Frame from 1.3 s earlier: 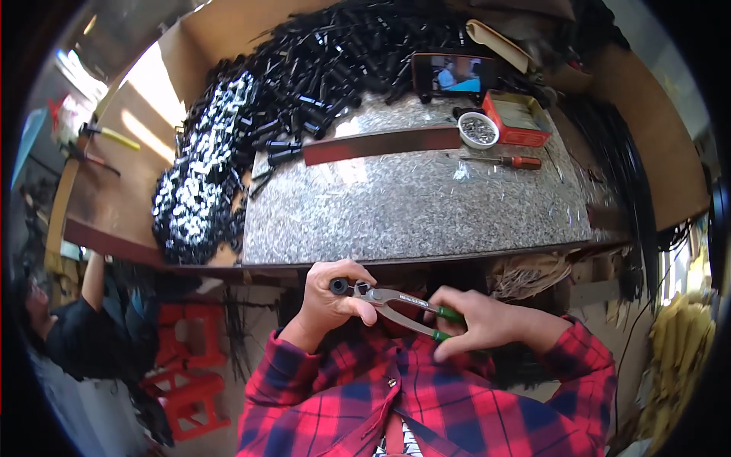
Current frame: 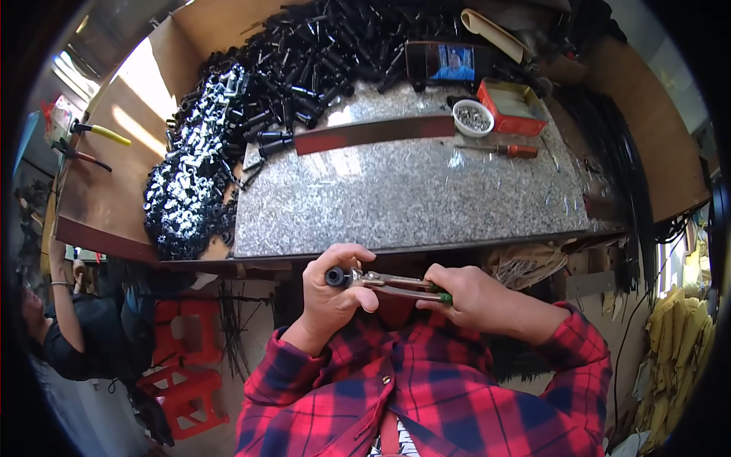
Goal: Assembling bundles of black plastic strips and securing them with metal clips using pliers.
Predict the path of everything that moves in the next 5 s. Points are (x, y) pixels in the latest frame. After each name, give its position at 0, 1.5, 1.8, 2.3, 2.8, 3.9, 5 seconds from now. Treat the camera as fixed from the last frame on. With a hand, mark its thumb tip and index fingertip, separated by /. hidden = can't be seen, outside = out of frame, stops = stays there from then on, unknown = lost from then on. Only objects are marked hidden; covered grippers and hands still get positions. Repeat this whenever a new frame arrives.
green-handled pliers: (400, 286) (434, 101) (434, 93) (427, 153) (413, 182) (383, 242) (363, 277)
black rib bundle with plastic hub: (337, 278) (320, 274) (318, 280) (343, 285) (344, 292) (317, 279) (300, 292)
left hand: (377, 308)/(366, 257) (359, 269)/(333, 229) (357, 269)/(325, 231) (388, 282)/(345, 236) (394, 291)/(347, 225) (341, 293)/(315, 219) (324, 318)/(310, 232)
right hand: (422, 307)/(433, 286) (459, 118)/(468, 115) (457, 110)/(465, 107) (394, 190)/(393, 204) (365, 227)/(364, 225) (347, 271)/(351, 264) (321, 299)/(320, 279)

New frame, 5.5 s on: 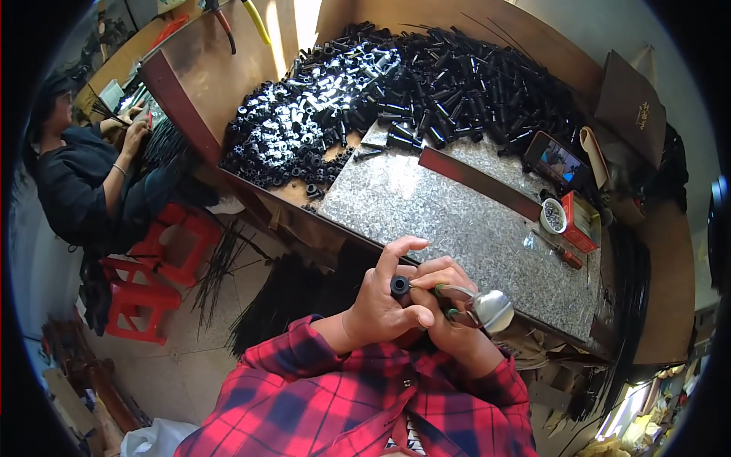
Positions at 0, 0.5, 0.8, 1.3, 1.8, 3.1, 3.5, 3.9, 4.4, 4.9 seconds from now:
green-handled pliers: (466, 306) (418, 250) (423, 281) (438, 296) (456, 302) (495, 300) (499, 244) (504, 242) (508, 249) (508, 249)
black rib bundle with plastic hub: (400, 287) (378, 279) (356, 262) (377, 266) (389, 275) (320, 220) (146, 233) (289, 276) hidden hidden
left hand: (433, 323)/(419, 240) (421, 319)/(404, 233) (404, 296)/(379, 218) (426, 307)/(405, 234) (438, 308)/(417, 242) (202, 169)/(293, 144) (29, 184)/(69, 124) (294, 245)/(297, 245) (308, 232)/(296, 216) (388, 285)/(388, 261)
right hand: (408, 294)/(418, 284) (393, 289)/(412, 277) (436, 310)/(441, 258) (460, 314)/(457, 275) (490, 314)/(477, 278) (491, 322)/(503, 271) (506, 267)/(513, 228) (523, 263)/(530, 232) (596, 308)/(612, 299) (613, 314)/(623, 317)

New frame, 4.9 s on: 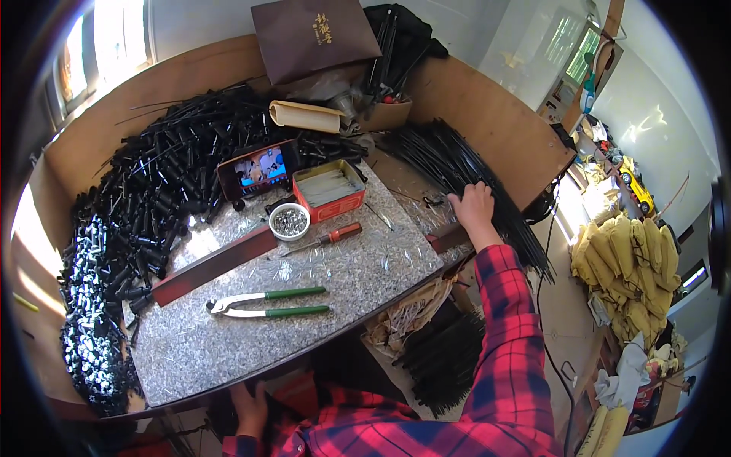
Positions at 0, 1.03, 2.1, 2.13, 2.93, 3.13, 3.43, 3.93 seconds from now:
bundle of thin black ribs: hidden (476, 185) (466, 170) (467, 167) (492, 107) (460, 99) (226, 205) (108, 235)
left hand: (258, 386)/(239, 371) (273, 390)/(258, 372) (272, 391)/(262, 373) (273, 391)/(262, 373) (287, 401)/(279, 389) (296, 391)/(272, 364) (246, 289)/(143, 214) (193, 293)/(104, 242)
right hand: (458, 203)/(471, 195) (482, 203)/(491, 194) (484, 183)/(492, 184) (485, 182)/(493, 183) (504, 124)/(516, 121) (476, 125)/(487, 118) (323, 195)/(314, 175) (140, 224)/(126, 206)

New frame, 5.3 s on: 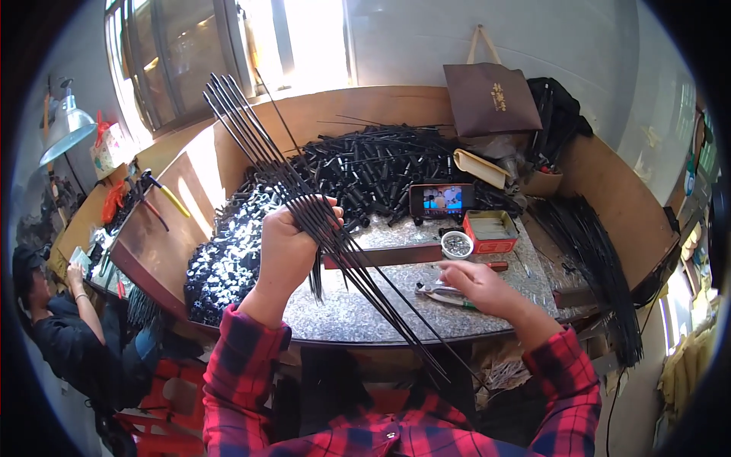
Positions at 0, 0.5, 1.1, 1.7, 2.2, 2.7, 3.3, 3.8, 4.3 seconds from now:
bundle of thin black ribs: (318, 223) (359, 198) (363, 275) (379, 322) (392, 321) (380, 314) (363, 302) (370, 311) (382, 302)
left hand: (336, 214)/(334, 204) (378, 190)/(378, 184) (380, 282)/(389, 265) (381, 367)/(394, 319) (402, 371)/(403, 320) (403, 362)/(401, 318) (373, 357)/(383, 314) (379, 360)/(382, 310) (392, 354)/(396, 303)
right hand: (448, 287)/(448, 264) (408, 333)/(394, 313) (391, 377)/(395, 381) (384, 363)/(381, 350) (391, 362)/(387, 346) (387, 348)/(387, 335) (383, 375)/(383, 367) (452, 346)/(435, 330) (496, 235)/(496, 229)

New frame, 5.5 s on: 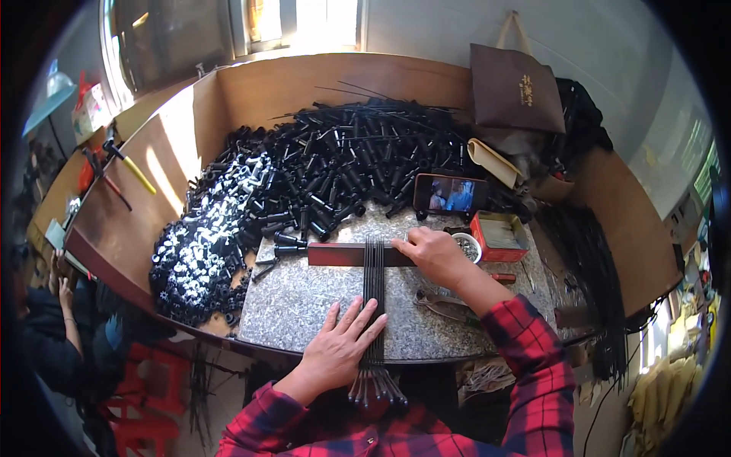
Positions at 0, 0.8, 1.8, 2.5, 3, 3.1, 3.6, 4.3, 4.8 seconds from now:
left hand: (361, 351)/(385, 317) (360, 349)/(382, 315) (365, 350)/(382, 312) (364, 354)/(380, 312) (375, 371)/(389, 315) (373, 371)/(386, 316) (371, 363)/(386, 316) (363, 356)/(383, 316) (360, 352)/(384, 316)
right hand: (413, 252)/(396, 241) (410, 251)/(393, 240) (420, 249)/(401, 240) (411, 248)/(391, 240) (402, 246)/(386, 238) (418, 230)/(409, 219) (503, 241)/(503, 236) (512, 234)/(512, 230) (416, 247)/(402, 239)

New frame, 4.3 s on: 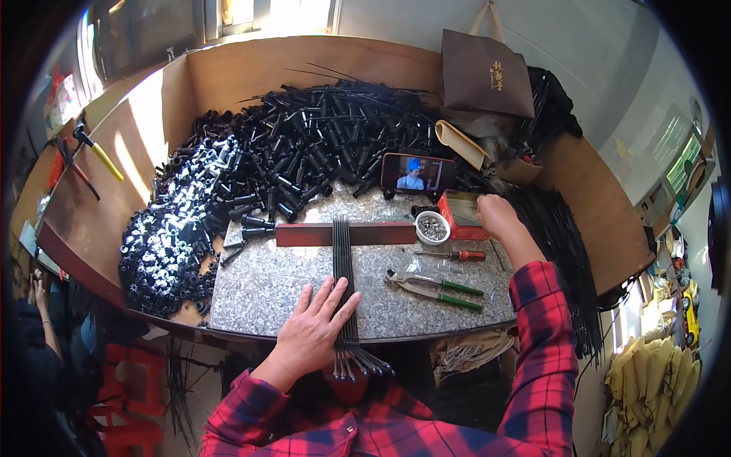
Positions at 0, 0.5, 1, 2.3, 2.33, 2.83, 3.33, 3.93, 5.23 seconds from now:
right hand: (483, 211)/(483, 208) (387, 224)/(373, 215) (383, 221)/(370, 211) (367, 220)/(358, 212) (366, 221)/(358, 212) (364, 221)/(355, 212) (363, 222)/(354, 213) (402, 206)/(395, 196) (462, 209)/(460, 206)

